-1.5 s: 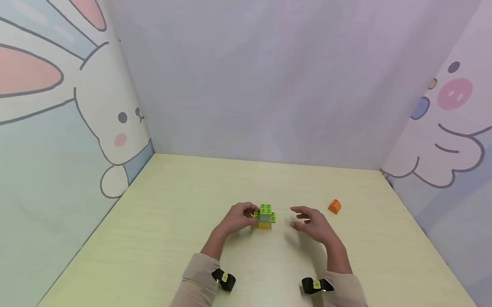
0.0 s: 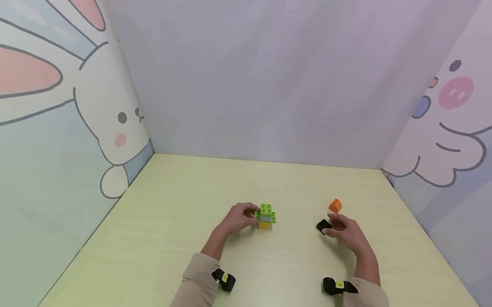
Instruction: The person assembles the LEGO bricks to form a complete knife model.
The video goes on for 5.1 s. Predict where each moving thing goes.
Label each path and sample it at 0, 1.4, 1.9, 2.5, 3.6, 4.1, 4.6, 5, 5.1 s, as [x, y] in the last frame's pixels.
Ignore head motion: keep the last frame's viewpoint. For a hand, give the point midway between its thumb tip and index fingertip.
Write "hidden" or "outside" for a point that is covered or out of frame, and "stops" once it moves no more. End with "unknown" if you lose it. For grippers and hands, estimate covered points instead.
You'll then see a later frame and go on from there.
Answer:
black LEGO brick: [324, 226] [320, 219] [313, 214] [296, 209] [273, 203] [266, 205] stops
right hand: [328, 225] [323, 223] [316, 219] [300, 213] [273, 205] [266, 208] stops

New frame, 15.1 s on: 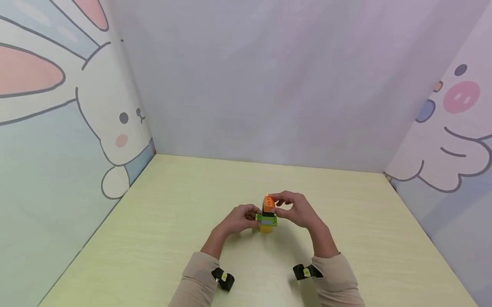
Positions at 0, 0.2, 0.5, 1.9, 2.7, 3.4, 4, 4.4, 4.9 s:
black LEGO brick: [268, 214] [268, 214] [268, 214] [267, 214] [267, 215] [267, 214] [268, 204] [269, 200] [270, 196]
orange LEGO brick: [269, 204] [269, 203] [269, 203] [268, 203] [268, 204] [269, 204] [268, 194] [269, 190] [270, 187]
left hand: [261, 222] [261, 222] [261, 222] [261, 222] [261, 222] [262, 222] [262, 212] [263, 207] [264, 206]
right hand: [272, 206] [272, 206] [272, 206] [271, 207] [270, 209] [272, 208] [271, 198] stops

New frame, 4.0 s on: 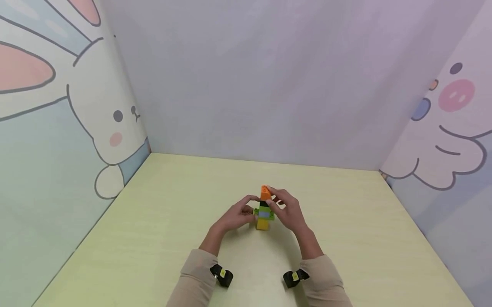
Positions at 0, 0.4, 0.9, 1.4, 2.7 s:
green, blue and yellow LEGO stack: [264, 217] [263, 214] [265, 213] [263, 210] [261, 207]
black LEGO brick: [264, 203] [266, 199] [267, 195] [265, 192] [262, 190]

